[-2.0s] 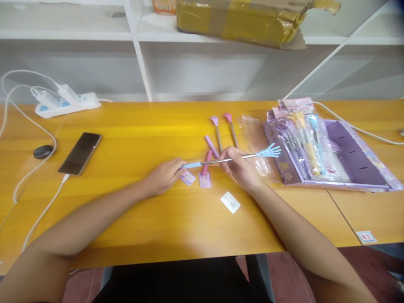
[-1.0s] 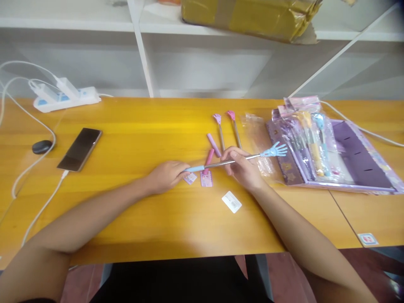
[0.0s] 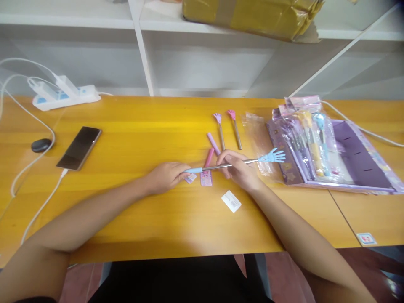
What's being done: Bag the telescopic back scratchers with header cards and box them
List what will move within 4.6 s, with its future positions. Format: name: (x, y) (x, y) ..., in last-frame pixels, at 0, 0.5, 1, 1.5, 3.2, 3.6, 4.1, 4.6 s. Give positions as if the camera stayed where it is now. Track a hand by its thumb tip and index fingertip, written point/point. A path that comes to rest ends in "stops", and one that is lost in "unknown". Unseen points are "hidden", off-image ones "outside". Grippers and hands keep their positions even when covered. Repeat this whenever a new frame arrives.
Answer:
blue telescopic back scratcher: (226, 165) (227, 168) (225, 170) (220, 171) (206, 153) (175, 121) (188, 120) (191, 115)
left hand: (189, 174)/(189, 175) (189, 174)/(190, 175) (192, 177)/(191, 183) (195, 179)/(194, 181) (187, 164)/(185, 168) (158, 130)/(145, 135) (164, 121)/(157, 125) (151, 116)/(155, 125)
right hand: (224, 155)/(218, 165) (223, 158)/(218, 168) (218, 163)/(217, 172) (216, 161)/(208, 166) (235, 130)/(215, 146) (228, 126)/(233, 124) (224, 120)/(210, 118) (228, 109)/(223, 118)

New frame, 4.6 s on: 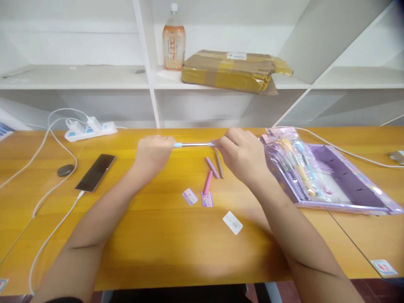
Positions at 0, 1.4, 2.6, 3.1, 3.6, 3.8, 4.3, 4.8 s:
blue telescopic back scratcher: (193, 145) (197, 131) (191, 154) (196, 142) (210, 119) (211, 121) (211, 121) (192, 151)
left hand: (161, 146)/(164, 153) (137, 135)/(139, 139) (165, 155)/(169, 159) (154, 145)/(158, 149) (103, 115)/(107, 123) (109, 119)/(107, 125) (109, 121)/(107, 126) (164, 149)/(166, 154)
right hand: (220, 141)/(218, 147) (250, 128)/(251, 132) (209, 150)/(210, 161) (227, 139)/(232, 146) (306, 112)/(324, 115) (300, 123)/(317, 118) (315, 133)/(311, 125) (223, 145)/(217, 149)

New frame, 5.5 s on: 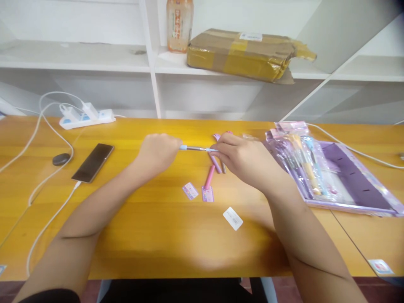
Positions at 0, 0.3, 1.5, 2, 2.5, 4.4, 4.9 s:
blue telescopic back scratcher: (194, 148) (195, 149) (229, 103) (224, 105) (213, 105) (187, 134) (201, 162)
clear plastic bag: (258, 164) (258, 164) (258, 164) (258, 164) (258, 164) (262, 161) (212, 157)
left hand: (169, 147)/(170, 152) (169, 148)/(170, 152) (86, 98)/(92, 104) (89, 98)/(92, 107) (90, 100)/(93, 105) (177, 146)/(186, 146) (217, 167)/(218, 167)

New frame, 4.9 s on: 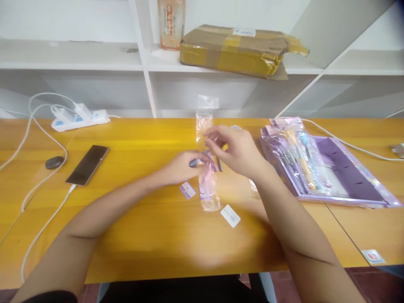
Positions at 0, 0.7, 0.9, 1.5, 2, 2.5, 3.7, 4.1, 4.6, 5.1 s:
blue telescopic back scratcher: (197, 162) (229, 116) (250, 104) (218, 131) (208, 131) (191, 124) (172, 119) (176, 121) (182, 127) (182, 127)
clear plastic bag: (207, 156) (189, 130) (173, 123) (150, 108) (162, 114) (154, 110) (170, 118) (174, 119) (179, 123) (179, 124)
left hand: (212, 166)/(213, 166) (205, 146)/(205, 149) (179, 118)/(182, 122) (146, 93)/(145, 86) (173, 111)/(167, 98) (158, 104)/(163, 105) (198, 135)/(197, 138) (198, 141)/(196, 140) (208, 155)/(203, 154) (209, 155)/(203, 158)
right hand: (209, 140)/(208, 139) (217, 124)/(208, 126) (235, 127)/(231, 128) (226, 139)/(218, 135) (216, 139)/(209, 135) (222, 148)/(216, 142) (202, 151)/(215, 148) (208, 164)/(204, 153) (206, 151)/(206, 153) (201, 149)/(209, 145)

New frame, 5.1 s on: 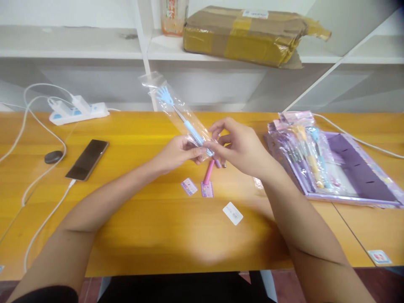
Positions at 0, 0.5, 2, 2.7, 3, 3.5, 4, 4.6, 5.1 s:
blue telescopic back scratcher: (184, 120) (188, 116) (171, 178) (173, 183) (180, 191) (181, 191) (179, 190) (179, 193) (182, 189)
clear plastic bag: (181, 116) (184, 111) (171, 173) (175, 178) (181, 189) (182, 189) (181, 185) (181, 186) (184, 183)
purple header card: (189, 187) (189, 187) (187, 186) (204, 168) (212, 135) (212, 136) (206, 134) (201, 140) (204, 138)
left hand: (212, 151)/(206, 154) (210, 151)/(203, 152) (181, 123)/(175, 135) (186, 127)/(179, 136) (199, 138)/(192, 144) (204, 146)/(201, 145) (203, 143)/(201, 145) (206, 147)/(204, 146) unknown
right hand: (204, 145)/(212, 140) (200, 148)/(211, 147) (197, 186)/(185, 182) (194, 175)/(199, 173) (206, 143)/(207, 138) (213, 143)/(204, 113) (207, 144)/(206, 108) (205, 144)/(204, 119) (211, 132)/(211, 117)

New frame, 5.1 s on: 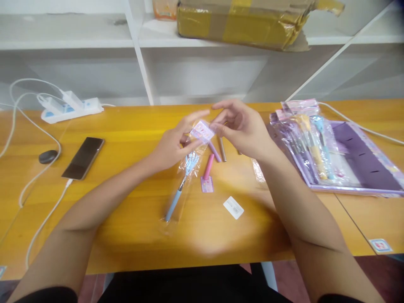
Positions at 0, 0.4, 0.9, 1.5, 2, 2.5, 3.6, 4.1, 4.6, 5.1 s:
blue telescopic back scratcher: (181, 185) (182, 187) (186, 188) (183, 185) (180, 176) (182, 166) (327, 149) stops
clear plastic bag: (183, 179) (184, 180) (188, 184) (185, 183) (181, 174) (182, 159) (325, 146) stops
purple header card: (203, 132) (199, 141) (199, 140) (200, 139) (196, 132) (183, 112) (307, 105) stops
purple-claw metal back scratcher: (222, 146) (222, 146) (222, 146) (222, 146) (222, 146) (222, 146) (222, 146) (222, 146) (222, 138) (209, 138)
right hand: (209, 126)/(208, 109) (208, 124)/(208, 105) (206, 128)/(207, 110) (194, 143)/(196, 129) (194, 133)/(200, 129) (187, 142)/(192, 148) unknown

